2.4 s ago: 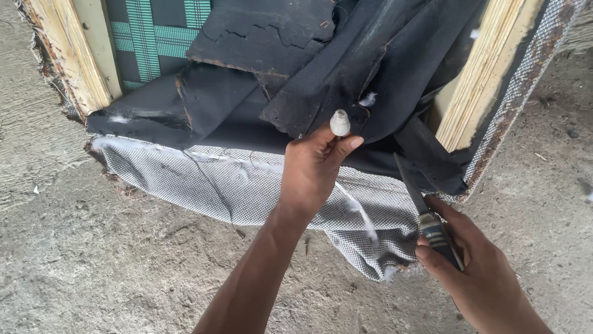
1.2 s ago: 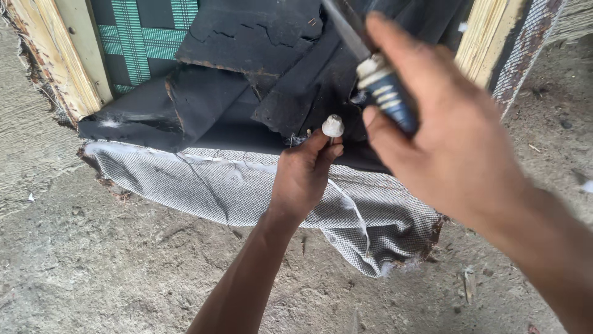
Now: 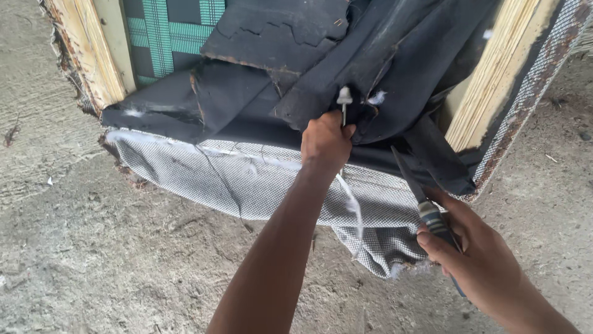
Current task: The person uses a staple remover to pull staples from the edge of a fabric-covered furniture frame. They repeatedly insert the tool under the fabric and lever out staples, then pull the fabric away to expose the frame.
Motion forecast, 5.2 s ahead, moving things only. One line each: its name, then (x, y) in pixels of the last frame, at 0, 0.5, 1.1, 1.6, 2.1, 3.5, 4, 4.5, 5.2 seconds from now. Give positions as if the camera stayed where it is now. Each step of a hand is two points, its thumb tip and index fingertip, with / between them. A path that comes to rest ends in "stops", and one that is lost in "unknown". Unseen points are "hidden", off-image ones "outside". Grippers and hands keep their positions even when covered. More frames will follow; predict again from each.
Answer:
staple remover with white knob: (344, 112) (327, 116) (333, 130) (331, 124) (334, 102) (340, 126) (332, 103) (289, 155) (315, 136)
blue-handled needle-nose pliers: (430, 213) (422, 231) (355, 106) (361, 40) (374, 97) (361, 101) (398, 151) (439, 232) (409, 235)
left hand: (353, 127)/(345, 132) (336, 124)/(332, 132) (338, 139)/(333, 138) (335, 136)/(333, 139) (336, 117)/(338, 120) (342, 139)/(340, 137) (338, 120)/(334, 124) (306, 159)/(307, 154) (323, 141)/(320, 139)
right hand: (419, 235)/(434, 199) (414, 247)/(419, 219) (343, 133)/(336, 71) (347, 76)/(340, 8) (378, 135)/(381, 77) (374, 127)/(360, 75) (386, 179)/(401, 134) (429, 256)/(444, 222) (404, 257)/(411, 221)

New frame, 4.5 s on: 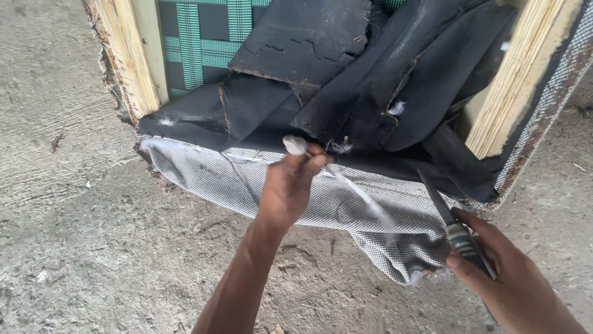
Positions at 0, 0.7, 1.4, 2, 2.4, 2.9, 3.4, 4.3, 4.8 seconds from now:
staple remover with white knob: (308, 154) (334, 136) (341, 128) (341, 119) (300, 129) (315, 135) (333, 141) (340, 127) (347, 104)
blue-handled needle-nose pliers: (458, 236) (427, 238) (366, 113) (357, 77) (365, 78) (358, 120) (351, 124) (351, 103) (395, 132)
left hand: (325, 158)/(326, 153) (342, 141)/(338, 139) (346, 135)/(341, 132) (345, 127)/(339, 125) (316, 131)/(319, 136) (327, 139)/(322, 143) (341, 147)/(336, 143) (343, 138)/(337, 139) (350, 122)/(348, 124)
right hand: (447, 259)/(464, 226) (421, 260)/(429, 224) (378, 143)/(375, 92) (372, 100)/(362, 54) (375, 119)/(375, 57) (357, 151)/(355, 97) (360, 143)/(337, 95) (359, 111)/(340, 61) (389, 159)/(391, 107)

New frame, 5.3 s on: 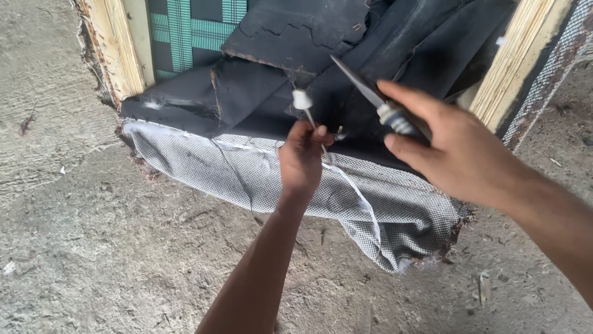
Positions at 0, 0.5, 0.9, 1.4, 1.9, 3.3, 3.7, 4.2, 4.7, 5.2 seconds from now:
staple remover with white knob: (310, 119) (318, 116) (325, 116) (330, 229) (294, 139) (338, 119) (339, 116) (339, 119) (336, 117) (286, 152)
blue-handled needle-nose pliers: (390, 114) (339, 94) (339, 69) (427, 177) (431, 227) (436, 66) (422, 34) (370, 63) (405, 165) (419, 243)
left hand: (325, 127)/(326, 132) (332, 126)/(328, 133) (333, 130)/(328, 138) (316, 201)/(332, 194) (319, 143)/(311, 145) (342, 128)/(342, 130) (340, 127)/(341, 129) (339, 130)/(338, 128) (345, 126)/(346, 130) (289, 151)/(309, 150)
right hand: (389, 145)/(390, 89) (358, 107)/(336, 69) (356, 98)/(342, 57) (417, 205)/(429, 161) (428, 249)/(437, 217) (406, 136)/(432, 58) (357, 108)/(352, 52) (371, 84)/(378, 48) (393, 189)/(407, 144) (417, 260)/(421, 238)

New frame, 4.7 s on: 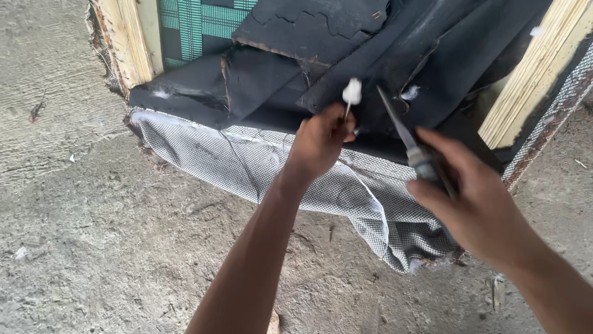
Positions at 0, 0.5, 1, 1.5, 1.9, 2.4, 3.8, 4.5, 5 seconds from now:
staple remover with white knob: (348, 109) (295, 143) (332, 152) (351, 173) (347, 184) (340, 181) (305, 154) stops
blue-handled needle-nose pliers: (419, 160) (429, 240) (420, 199) (418, 167) (405, 149) (399, 144) (430, 166) (411, 149) (423, 153)
thin white fabric strip: (376, 201) (376, 201) (376, 201) (381, 207) (355, 225) hidden (331, 203) stops
left hand: (357, 117)/(358, 122) (299, 142)/(319, 142) (337, 157)/(335, 180) (381, 179)/(375, 186) (355, 188)/(360, 204) (334, 189)/(334, 202) (316, 160)/(314, 171) (309, 155)/(307, 169) (306, 156)/(305, 171)
right hand: (406, 184)/(422, 138) (426, 257)/(430, 235) (422, 233)/(409, 200) (411, 192)/(416, 162) (403, 170)/(414, 133) (400, 166)/(409, 135) (431, 187)/(425, 179) (444, 137)/(426, 123) (436, 172)/(457, 171)

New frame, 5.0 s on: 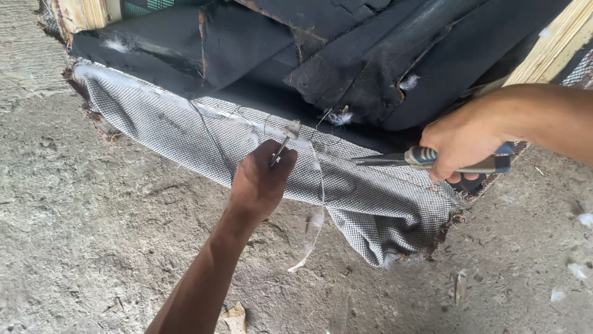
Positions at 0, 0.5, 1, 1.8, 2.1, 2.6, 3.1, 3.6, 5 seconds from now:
staple remover with white knob: (283, 147) (282, 150) (295, 154) (300, 143) (319, 179) (205, 176) (165, 151) (301, 93) (322, 100)
blue-handled needle-nose pliers: (421, 158) (400, 144) (402, 158) hidden hidden (431, 181) (390, 204) (388, 248) (382, 185)
left hand: (290, 150)/(286, 166) (289, 154)/(287, 170) (300, 158)/(297, 173) (311, 150)/(306, 164) (323, 186)/(321, 193) (214, 174)/(219, 168) (172, 179)/(185, 150) (321, 96)/(321, 92) (335, 103)/(331, 98)
right hand: (433, 180)/(454, 180) (431, 131)/(414, 121) (416, 181)/(445, 175) (417, 225)/(405, 204) (396, 196)/(392, 175) (406, 196)/(411, 174) (382, 230)/(373, 210) (384, 253)/(382, 242) (384, 223)/(398, 177)

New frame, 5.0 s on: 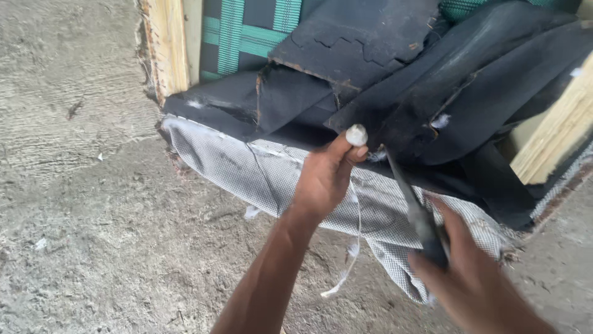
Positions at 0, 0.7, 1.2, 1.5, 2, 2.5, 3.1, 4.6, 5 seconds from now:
staple remover with white knob: (355, 146) (358, 136) (367, 126) (367, 125) (359, 112) (350, 133) (353, 134) (353, 137) (369, 140)
blue-handled needle-nose pliers: (422, 221) (395, 111) (394, 112) (387, 100) (449, 154) (419, 170) (401, 19) (418, 135) (493, 2)
left hand: (366, 148)/(364, 143) (371, 142)/(367, 137) (372, 138)/(367, 137) (366, 137)/(362, 140) (358, 130)/(358, 135) (357, 145)/(353, 142) (360, 148)/(356, 146) (360, 148)/(357, 151) (370, 151)/(364, 151)
right hand: (424, 260)/(439, 213) (418, 140)/(391, 70) (419, 136)/(393, 77) (403, 107)/(374, 43) (438, 192)/(453, 139) (422, 213)/(427, 157) (390, 97)/(396, 11) (414, 181)/(424, 113) (457, 72)/(485, 16)

